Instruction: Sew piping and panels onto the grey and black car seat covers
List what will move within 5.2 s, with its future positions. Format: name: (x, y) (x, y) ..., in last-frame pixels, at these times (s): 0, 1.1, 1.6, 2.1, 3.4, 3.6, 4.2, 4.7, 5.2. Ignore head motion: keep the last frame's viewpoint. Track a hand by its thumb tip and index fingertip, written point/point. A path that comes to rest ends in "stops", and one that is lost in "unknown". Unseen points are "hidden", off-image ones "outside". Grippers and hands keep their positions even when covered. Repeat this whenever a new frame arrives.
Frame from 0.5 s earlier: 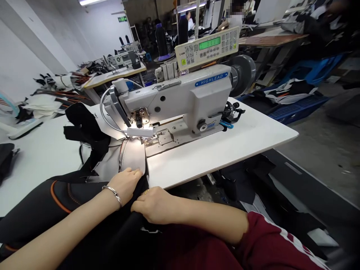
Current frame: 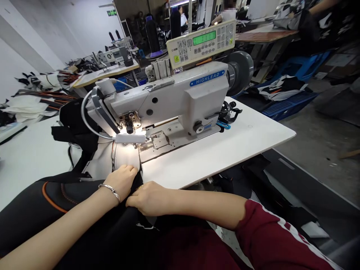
black and grey car seat cover: (79, 199) (82, 186) (81, 192) (88, 191) (89, 190) (85, 196) (89, 181) (89, 189) (77, 197)
left hand: (123, 181)/(135, 176) (130, 166)/(135, 165) (125, 166)/(130, 168) (126, 167)/(135, 162) (122, 158)/(117, 158) (121, 183)/(121, 182) (131, 174)/(133, 177) (123, 163)/(114, 166) (136, 182)/(143, 170)

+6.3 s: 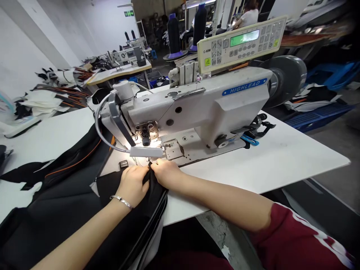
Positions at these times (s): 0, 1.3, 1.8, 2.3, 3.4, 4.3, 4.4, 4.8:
black and grey car seat cover: (87, 199) (84, 176) (91, 181) (91, 170) (95, 156) (98, 151) (98, 152) (96, 154)
left hand: (146, 179)/(150, 173) (145, 170)/(148, 167) (142, 166)/(143, 164) (143, 169)/(147, 170) (143, 165)/(148, 166) (146, 165)/(148, 168) (144, 166)/(150, 166) (143, 164)/(150, 163)
right hand: (156, 171)/(154, 170) (154, 158)/(153, 158) (153, 167)/(152, 168) (151, 168)/(151, 167) (144, 180)/(144, 176) (146, 189)/(142, 187) (153, 175)/(148, 178) (155, 172)/(149, 169)

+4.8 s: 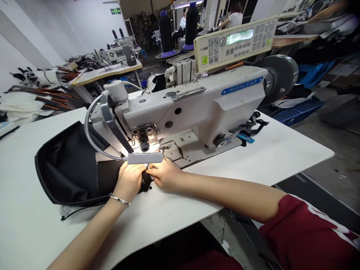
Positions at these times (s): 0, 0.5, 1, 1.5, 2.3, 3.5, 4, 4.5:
black and grey car seat cover: (87, 164) (85, 162) (83, 156) (82, 158) (83, 155) outside hidden outside
left hand: (140, 170)/(148, 168) (138, 175)/(148, 170) (137, 168)/(144, 165) (137, 170)/(145, 169) (86, 182)/(88, 188) unknown
right hand: (153, 177)/(147, 174) (154, 176)/(143, 173) (151, 173)/(144, 168) (151, 173)/(146, 172) (115, 192)/(109, 171) (95, 246)/(110, 198) outside (75, 170)/(73, 172)

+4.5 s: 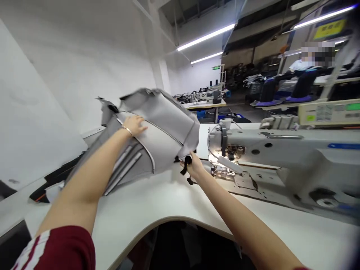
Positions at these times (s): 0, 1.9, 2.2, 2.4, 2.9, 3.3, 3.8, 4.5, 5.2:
black and grey car seat cover: (146, 139) (132, 174) (132, 174) (132, 174) (132, 174) (137, 164) (138, 165) (156, 164) hidden
long white plastic strip: hidden hidden hidden hidden outside (159, 203) (158, 191) (183, 200) (199, 194)
right hand: (188, 150)/(184, 151) (174, 219)/(157, 211) (173, 220)/(154, 212) (169, 218)/(155, 211) (160, 216)/(151, 203) (175, 175)/(172, 173) (186, 165)/(184, 163) (198, 183)/(195, 179) (209, 188)/(200, 185)

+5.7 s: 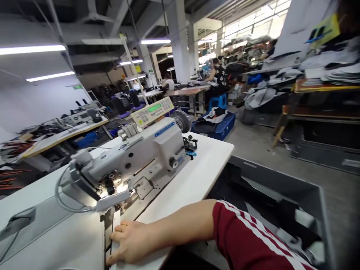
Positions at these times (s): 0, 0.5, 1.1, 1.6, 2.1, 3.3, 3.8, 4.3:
long white plastic strip: (115, 236) outside outside outside outside outside outside outside
right hand: (119, 253)/(106, 263) outside (115, 261)/(111, 253) (127, 254)/(126, 243) (125, 257)/(129, 245) outside outside outside

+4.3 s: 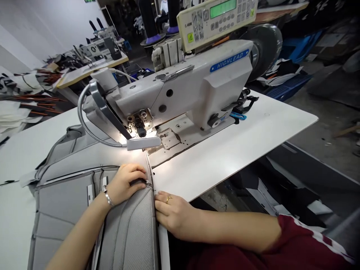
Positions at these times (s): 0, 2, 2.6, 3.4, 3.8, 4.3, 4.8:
black and grey car seat cover: (93, 195) (93, 202) (96, 203) (93, 213) (97, 212) (94, 201) (94, 185)
long white plastic strip: (161, 231) (167, 239) (171, 237) (179, 233) (181, 236) (174, 226) (165, 208)
left hand: (145, 182)/(146, 179) (146, 169)/(144, 157) (146, 167)/(145, 157) (149, 164)/(149, 158) (149, 164)/(149, 158) (147, 161)/(147, 161) (146, 158)/(144, 164)
right hand: (159, 212)/(161, 217) (156, 205)/(161, 214) (160, 209)/(167, 218) (165, 202)/(172, 210) (166, 205)/(174, 212) (162, 201)/(167, 206) (155, 189)/(161, 192)

